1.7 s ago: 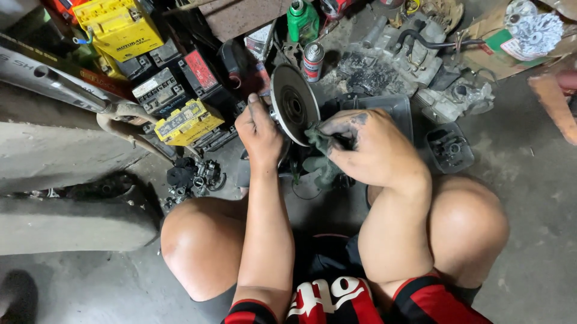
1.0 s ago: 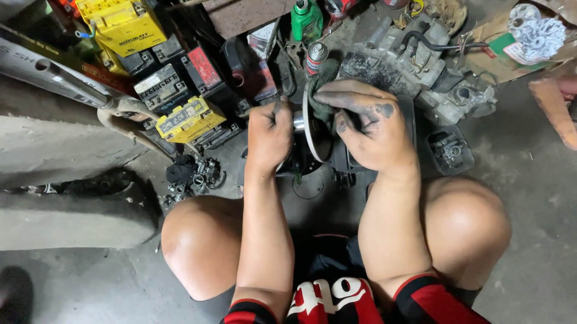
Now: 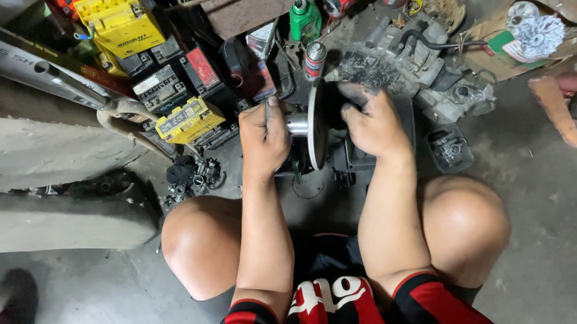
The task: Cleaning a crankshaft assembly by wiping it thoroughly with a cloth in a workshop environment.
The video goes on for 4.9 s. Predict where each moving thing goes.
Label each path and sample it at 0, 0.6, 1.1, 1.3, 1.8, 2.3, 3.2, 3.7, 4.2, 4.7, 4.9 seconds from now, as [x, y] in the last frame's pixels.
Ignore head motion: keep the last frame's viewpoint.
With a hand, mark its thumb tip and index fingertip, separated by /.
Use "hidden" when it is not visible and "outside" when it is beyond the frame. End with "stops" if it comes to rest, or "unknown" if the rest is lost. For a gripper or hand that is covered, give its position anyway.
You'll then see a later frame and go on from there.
shiny steel pulley with shaft: [314, 123] [297, 98] [290, 89] [294, 94] [284, 91] [293, 89] [336, 112] [367, 112] [394, 120] [389, 116] [391, 113]
dark green rag: [332, 106] [327, 146] [330, 141] [333, 133] [327, 116] [314, 131] [324, 120] stops
green-handled pliers: hidden hidden hidden hidden hidden hidden hidden [409, 97] [413, 106] [401, 113] [402, 111]
left hand: [269, 100]/[294, 121] [253, 104]/[278, 106] [253, 96]/[267, 99] [259, 93]/[271, 108] [245, 93]/[258, 109] [247, 89]/[268, 112] [310, 103]/[307, 113] [343, 102]/[333, 106] [383, 115]/[371, 101] [374, 110]/[374, 104] [375, 109]/[375, 103]
right hand: [351, 110]/[335, 99] [340, 118]/[326, 117] [345, 124]/[330, 84] [356, 120]/[340, 70] [346, 109]/[342, 63] [320, 124]/[322, 121] [370, 126]/[371, 123] [401, 104]/[413, 108] [414, 109]/[423, 112] [406, 108]/[415, 110] [407, 108]/[416, 110]

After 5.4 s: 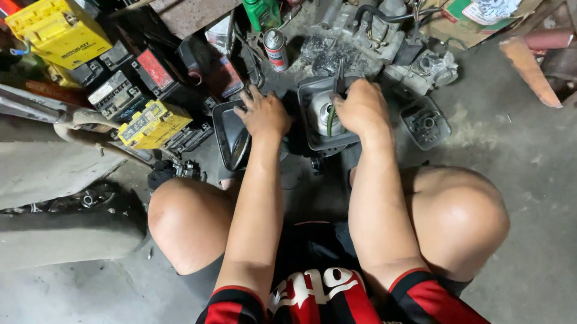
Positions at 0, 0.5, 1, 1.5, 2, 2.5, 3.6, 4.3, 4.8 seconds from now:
dark green rag: [290, 126] [287, 123] [258, 93] [224, 77] [229, 78] [236, 77] [284, 104] [288, 111] [272, 137]
dark grimy pulley disc: [239, 148] [239, 148] [239, 148] [239, 148] [239, 148] [239, 148] [239, 148] [245, 143] [249, 139]
green-handled pliers: [335, 101] [290, 124] [281, 131] [266, 157] [263, 165] [262, 164] hidden [246, 175] [246, 175]
left hand: [273, 102]/[272, 95] [274, 122]/[277, 118] [257, 111]/[245, 96] [230, 98]/[210, 80] [239, 101]/[224, 86] [246, 102]/[227, 85] [286, 125]/[263, 102] [259, 119]/[249, 109] [258, 161]/[232, 141]
right hand: [336, 99]/[347, 101] [295, 110]/[309, 110] [287, 119]/[302, 116] [281, 129]/[284, 127] [276, 123]/[284, 124] [282, 115]/[285, 126] [309, 106]/[317, 105] [293, 114]/[301, 106] [264, 128]/[269, 120]

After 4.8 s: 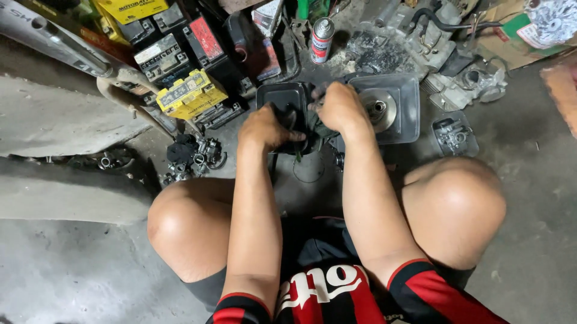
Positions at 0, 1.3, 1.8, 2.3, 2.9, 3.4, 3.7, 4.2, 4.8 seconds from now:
dark green rag: [321, 117] [289, 135] stops
dark grimy pulley disc: [287, 120] [287, 122] [273, 86] [258, 90] [266, 83] [263, 81] [260, 81] [246, 81] [274, 89]
small black brush: hidden hidden hidden hidden hidden [295, 91] [296, 88] [305, 91] [299, 77]
left hand: [303, 139]/[277, 117] [255, 98]/[251, 100] [226, 75]/[256, 64] [231, 85]/[248, 56] [243, 75]/[243, 58] [237, 75]/[252, 59] [230, 75]/[256, 57] [205, 80]/[238, 48] [235, 81]/[273, 67]
right hand: [315, 107]/[319, 101] [306, 104]/[303, 112] [303, 84]/[304, 87] [307, 87]/[307, 98] [308, 125]/[311, 126] [306, 110]/[312, 105] [307, 106]/[313, 100] [314, 98]/[317, 97] [312, 86]/[308, 90]

